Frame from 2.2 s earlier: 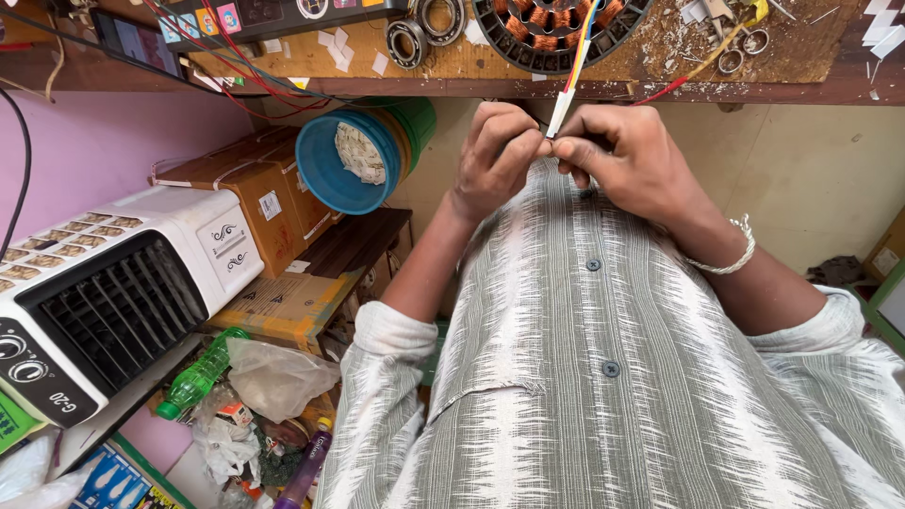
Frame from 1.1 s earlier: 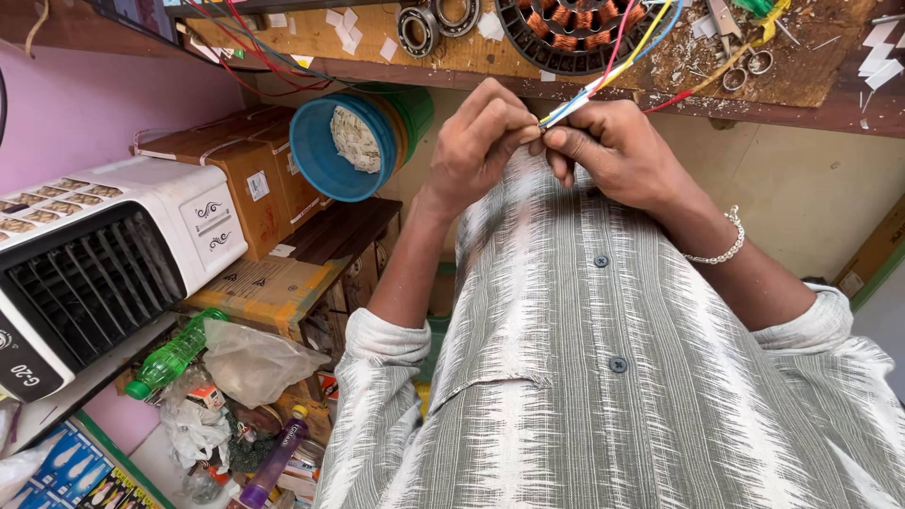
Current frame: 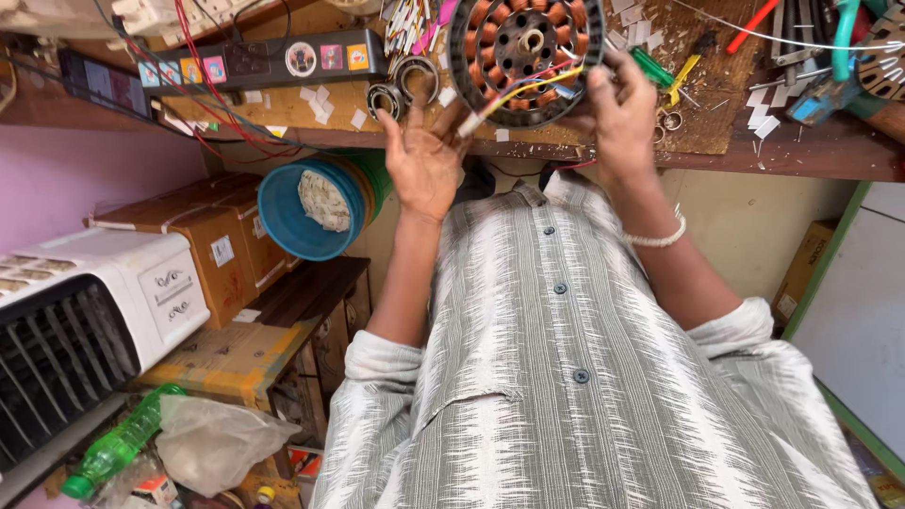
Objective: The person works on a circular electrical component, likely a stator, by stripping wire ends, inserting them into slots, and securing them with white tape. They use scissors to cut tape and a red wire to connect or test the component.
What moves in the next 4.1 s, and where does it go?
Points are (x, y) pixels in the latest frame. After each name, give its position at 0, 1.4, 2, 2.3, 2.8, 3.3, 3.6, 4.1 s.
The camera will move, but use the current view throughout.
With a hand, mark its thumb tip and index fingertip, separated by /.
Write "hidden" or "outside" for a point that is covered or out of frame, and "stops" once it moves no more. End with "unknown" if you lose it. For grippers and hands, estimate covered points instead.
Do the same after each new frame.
copper-wound fan stator: (527, 49) (535, 16) stops
red, yellow and blue wires with white sleeves: (512, 93) (504, 97) (527, 66) (533, 67) (544, 80) (550, 66) (563, 55) (499, 80)
left hand: (384, 116)/(428, 84) (475, 95)/(474, 77) (529, 64)/(524, 43) (528, 74)/(526, 57) (528, 84)/(523, 79) (512, 73)/(511, 65) (518, 65)/(525, 58) (430, 70)/(420, 48)
right hand: (592, 65)/(582, 55) (528, 84)/(532, 73) (550, 73)/(564, 52) (549, 79)/(558, 59) (591, 79)/(597, 56) (576, 77)/(585, 47) (538, 101)/(559, 77) (577, 54)/(586, 24)

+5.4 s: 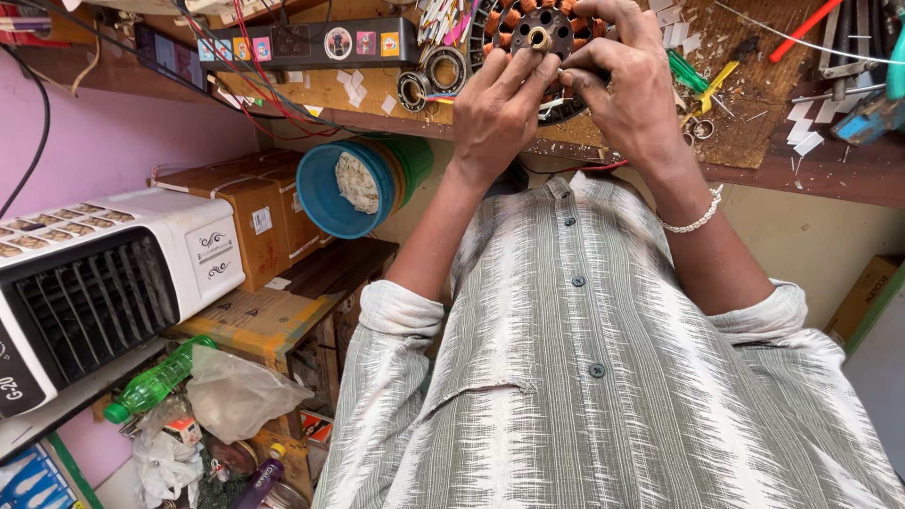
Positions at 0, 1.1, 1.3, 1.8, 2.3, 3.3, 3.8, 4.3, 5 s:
copper-wound fan stator: (540, 40) (540, 46) (540, 46) (540, 46) (540, 46) (556, 48) (563, 49) (563, 46) (563, 36)
red, yellow and blue wires with white sleeves: (549, 102) (537, 102) (538, 105) (535, 110) (542, 105) (549, 99) (556, 122) (550, 110) (543, 94)
left hand: (537, 83)/(553, 52) (550, 93)/(542, 65) (542, 98)/(535, 76) (542, 97)/(532, 83) (540, 98)/(541, 84) (555, 97)/(552, 71) (557, 97)/(551, 80) (552, 112)/(541, 96) (550, 108)/(555, 88)
right hand: (571, 82)/(571, 65) (560, 82)/(565, 76) (561, 81)/(567, 77) (557, 94)/(563, 90) (568, 100)/(575, 83) (567, 95)/(577, 84) (559, 97)/(570, 84) (567, 103)/(573, 94) (589, 114)/(591, 103)

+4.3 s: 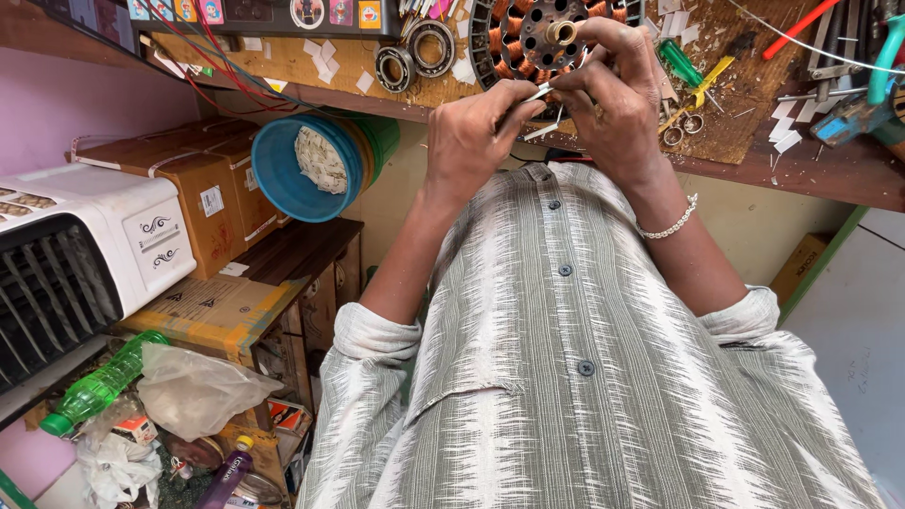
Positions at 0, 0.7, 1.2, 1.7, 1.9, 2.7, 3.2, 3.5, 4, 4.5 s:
red, yellow and blue wires with white sleeves: (539, 99) (524, 67) (530, 75) (440, 134) (443, 129) (498, 63) (576, 40) (590, 41) (590, 39) outside
metal scissors: (669, 102) (669, 102) (669, 102) (669, 102) (669, 102) (669, 102) (669, 102) (658, 84) (671, 74) (736, 83)
left hand: (541, 104)/(530, 87) (539, 99)/(544, 79) (536, 117)/(535, 83) (534, 104)/(544, 75) (535, 104)/(547, 70) (525, 102)/(522, 76) (530, 107)/(533, 89) (514, 98)/(527, 80) (508, 99)/(512, 67) (468, 113)/(453, 81)
right hand: (557, 93)/(563, 85) (580, 104)/(582, 94) (554, 101)/(558, 94) (581, 104)/(575, 89) (580, 101)/(580, 88) (556, 88)/(564, 80) (557, 113)/(565, 94) (660, 114)/(668, 116) (693, 134)/(708, 90) (732, 132)/(755, 96)

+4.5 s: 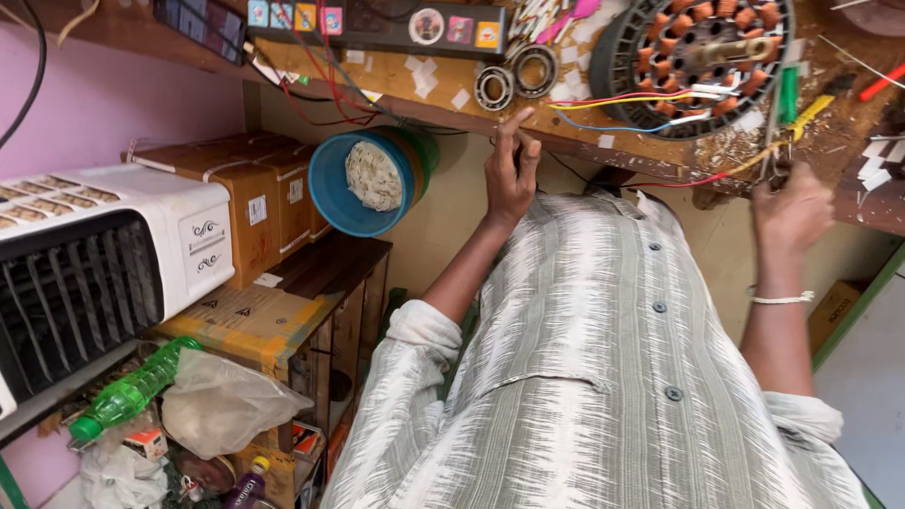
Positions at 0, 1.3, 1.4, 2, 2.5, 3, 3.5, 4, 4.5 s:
metal scissors: (774, 141) (777, 274) (762, 288) (750, 287) (740, 285) (761, 279) (813, 276) (890, 231) (783, 158)
white insulation paper strip: hidden hidden hidden hidden hidden hidden hidden (692, 61) (704, 206)
left hand: (535, 140)/(524, 110) (618, 203)/(618, 185) (613, 202)/(614, 192) outside outside outside outside (562, 91)/(563, 69) (605, 177)/(602, 161)
right hand: (765, 185)/(788, 154) (724, 267)/(735, 264) (732, 276)/(724, 274) (833, 268)/(820, 261) (753, 257)/(722, 252) (775, 253)/(747, 247) (811, 253)/(780, 249) (797, 268)/(815, 209) (663, 179)/(690, 156)

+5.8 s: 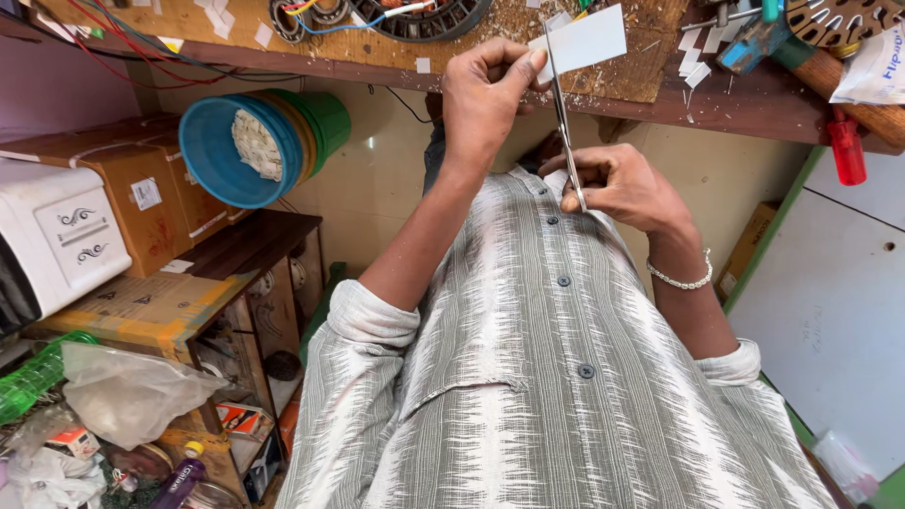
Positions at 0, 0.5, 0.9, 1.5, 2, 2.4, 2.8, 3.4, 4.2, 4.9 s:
red, yellow and blue wires with white sleeves: (353, 14) (353, 14) (353, 14) (353, 14) (353, 14) outside outside (623, 6) outside (554, 29)
metal scissors: (563, 120) (566, 124) (574, 119) (734, 15) stops
white insulation paper strip: (584, 41) (583, 47) (644, 5) outside stops
small white paper piece: hidden hidden (534, 54) (579, 83) (716, 49) outside outside outside outside hidden
left hand: (538, 52)/(542, 62) (540, 50)/(539, 60) (532, 51)/(534, 56) (557, 96)/(557, 90) (489, 80)/(490, 61) (490, 25)/outside (502, 1)/outside outside outside outside
right hand: (559, 210)/(548, 176) (556, 196)/(551, 173) (565, 180)/(567, 162) (625, 86)/(619, 56) (708, 44)/(724, 18) outside outside outside outside unknown

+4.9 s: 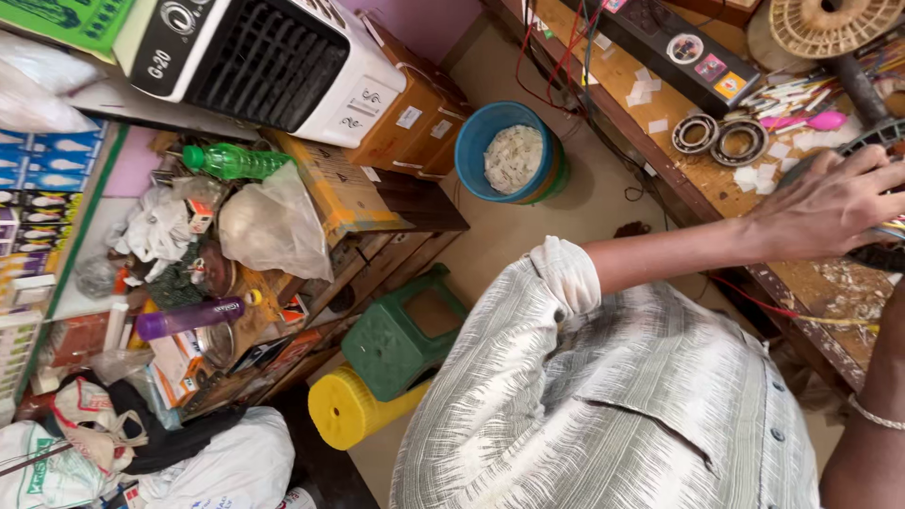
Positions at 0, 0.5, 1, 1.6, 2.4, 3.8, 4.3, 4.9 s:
red, yellow and blue wires with white sleeves: (891, 226) outside outside outside outside (864, 136) (842, 136) (883, 157)
small white paper piece: hidden hidden hidden outside outside (872, 182) (860, 180) hidden
left hand: (895, 230)/outside (833, 250)/(849, 225) (849, 212)/(861, 210) (892, 210)/outside (874, 203)/(895, 187) (857, 191)/(861, 172) unknown

